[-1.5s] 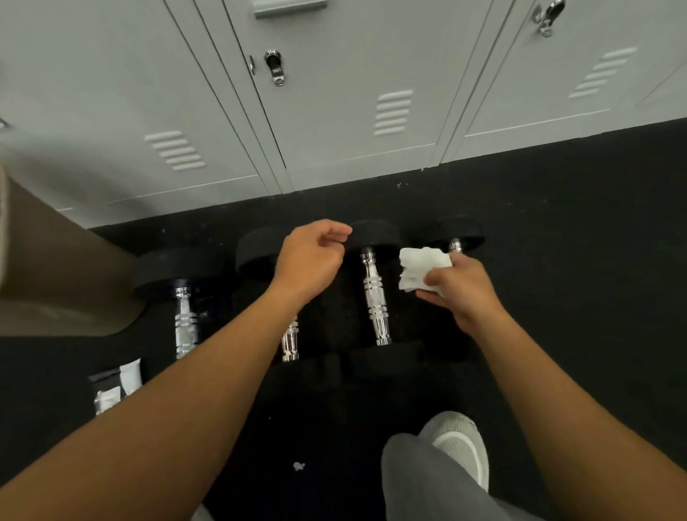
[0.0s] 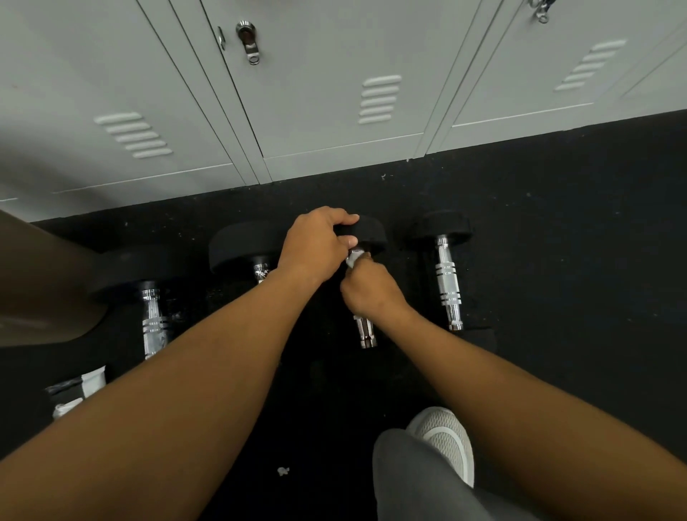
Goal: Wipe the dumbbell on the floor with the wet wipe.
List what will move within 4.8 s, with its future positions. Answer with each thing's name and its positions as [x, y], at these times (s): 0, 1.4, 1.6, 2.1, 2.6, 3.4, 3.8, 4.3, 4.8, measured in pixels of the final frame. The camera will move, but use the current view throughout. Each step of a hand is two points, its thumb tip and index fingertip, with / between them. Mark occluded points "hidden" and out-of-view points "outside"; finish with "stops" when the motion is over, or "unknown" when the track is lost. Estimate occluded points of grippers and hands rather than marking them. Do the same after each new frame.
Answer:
white wet wipe: [355, 257] [377, 304] [405, 268] [349, 297] [378, 331] [368, 321] [360, 269] [360, 310] [375, 293]
right hand: [353, 281]/[355, 266] [383, 300]/[363, 297] [416, 264]/[401, 250] [353, 330]/[337, 310] [381, 317]/[384, 334] [371, 318]/[367, 327] [359, 258]/[355, 271] [368, 320]/[366, 325] [394, 290]/[383, 290]

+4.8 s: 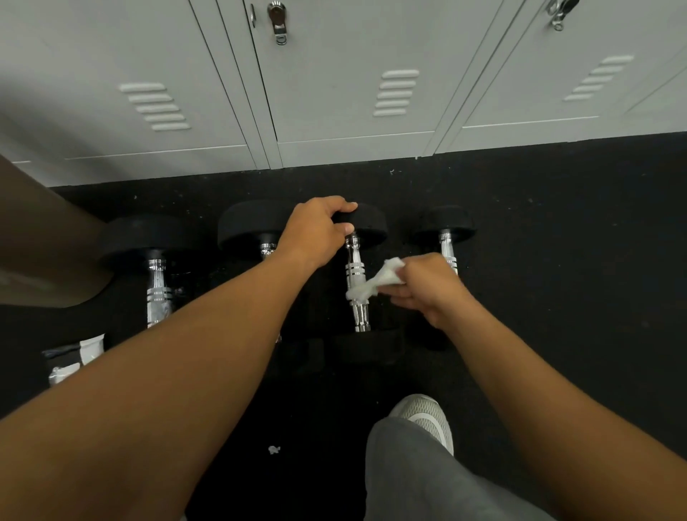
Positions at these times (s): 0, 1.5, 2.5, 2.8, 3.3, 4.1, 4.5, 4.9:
white wet wipe: [378, 279] [353, 316] [314, 278] [338, 273] [346, 283] [354, 284] [337, 317] [351, 324]
left hand: [349, 227]/[354, 203] [348, 227]/[352, 203] [310, 273]/[308, 271] [334, 259]/[339, 273] [352, 265]/[349, 292] [351, 295]/[364, 303] [328, 305]/[338, 313] [350, 307]/[359, 317]
right hand: [397, 278]/[386, 277] [368, 323]/[355, 325] [394, 223]/[385, 207] [372, 230]/[351, 200] [382, 235]/[354, 199] [383, 243]/[357, 199] stops

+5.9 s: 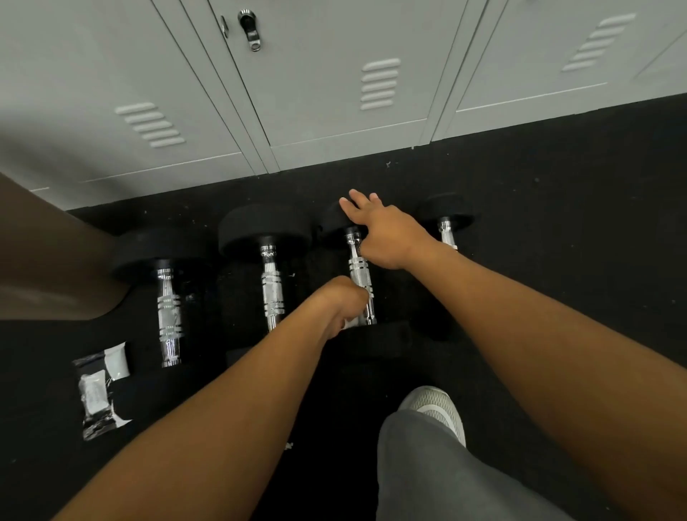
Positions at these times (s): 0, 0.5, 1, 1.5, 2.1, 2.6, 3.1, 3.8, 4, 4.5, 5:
white wet wipe: [355, 319] [340, 295] [325, 272] [356, 279] [358, 282] [345, 244] [363, 291] [346, 277] [339, 299] [265, 276] [246, 266]
left hand: [350, 303]/[363, 305] [380, 314]/[372, 313] [318, 263]/[328, 266] [353, 299]/[360, 271] [369, 313]/[366, 279] [351, 252]/[363, 254] [365, 320]/[369, 278] [349, 253]/[366, 278] [320, 306]/[349, 297] [240, 296]/[259, 265] [206, 249]/[247, 262]
right hand: [374, 243]/[343, 196] [371, 242]/[344, 195] [370, 244]/[341, 196] [375, 239]/[346, 196] [375, 239]/[348, 196] [362, 245]/[341, 197] [368, 244]/[341, 197] [373, 242]/[347, 197] [374, 244]/[343, 199] [275, 250]/[263, 223] [249, 271]/[244, 259]

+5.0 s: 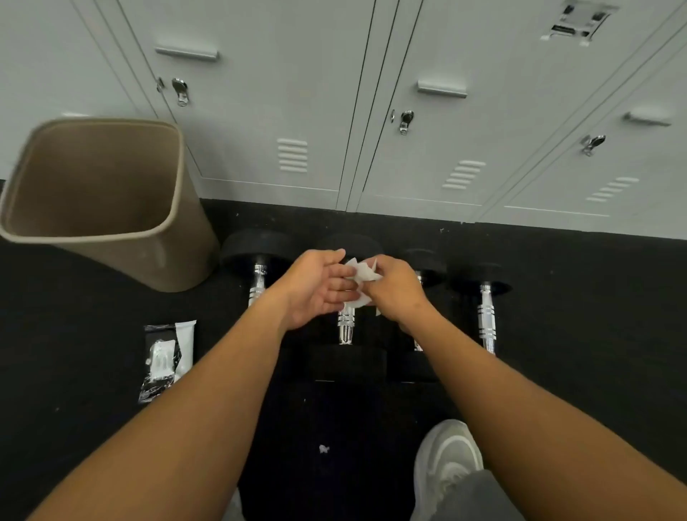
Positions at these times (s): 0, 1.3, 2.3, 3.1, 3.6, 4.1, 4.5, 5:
white wet wipe: [363, 279] [342, 286] [341, 319] [333, 309] [341, 340] [363, 274] [349, 314] [348, 283]
left hand: [345, 259]/[360, 276] [345, 251]/[343, 226] stops
right hand: [362, 284]/[359, 274] [342, 314]/[333, 285] [376, 327]/[335, 319] [364, 326]/[326, 319] [353, 339]/[328, 330] [387, 279]/[360, 258] [377, 331]/[342, 314] [348, 303]/[350, 281]

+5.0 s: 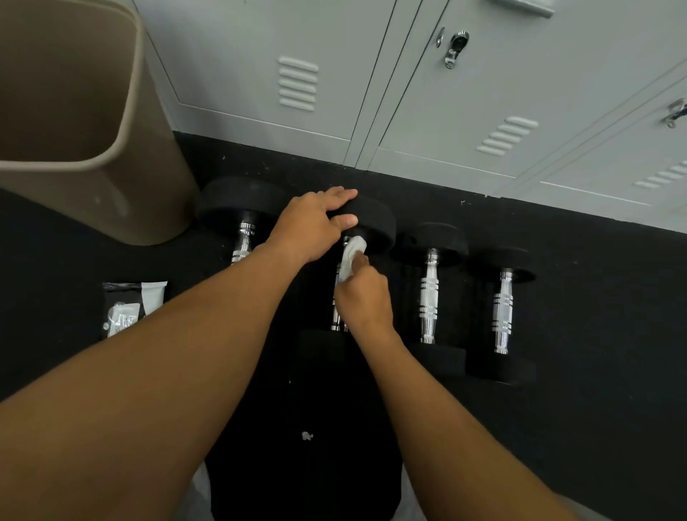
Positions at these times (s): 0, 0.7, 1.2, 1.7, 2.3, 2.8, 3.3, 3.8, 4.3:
white wet wipe: [352, 256] [346, 271] [375, 274] [421, 267] [393, 257] [393, 252] [375, 247] [366, 249] [386, 263]
left hand: [351, 216]/[352, 185] [350, 217]/[351, 185] [353, 217]/[354, 186] [352, 217]/[353, 185] [351, 216]/[353, 185] [348, 218]/[356, 187] [357, 220]/[360, 223] [361, 213]/[361, 215] [388, 268]/[381, 263]
right hand: [350, 281]/[355, 253] [352, 286]/[352, 287] [385, 277]/[379, 268] [414, 285]/[404, 259] [411, 275]/[388, 241] [401, 263]/[391, 235] [385, 250]/[375, 236] [380, 254]/[372, 245] [401, 254]/[394, 243]

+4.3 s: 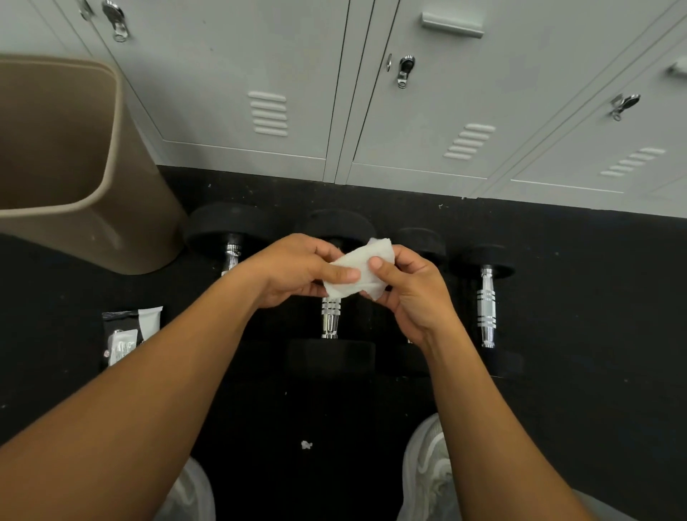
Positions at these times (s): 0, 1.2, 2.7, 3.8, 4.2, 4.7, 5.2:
white wet wipe: [360, 270] [351, 270] [340, 294] [341, 325] [341, 300] [314, 263] [315, 266]
left hand: [360, 274]/[356, 271] [345, 232]/[346, 200] [342, 233]/[342, 200] [342, 232]/[342, 199] [335, 227]/[335, 207] [309, 264]/[304, 261] [314, 267]/[325, 261]
right hand: [372, 260]/[366, 251] [349, 268]/[345, 275] [342, 299]/[342, 316] [349, 328]/[344, 335] [364, 301]/[349, 286] [357, 237]/[352, 229] [324, 214]/[325, 204]

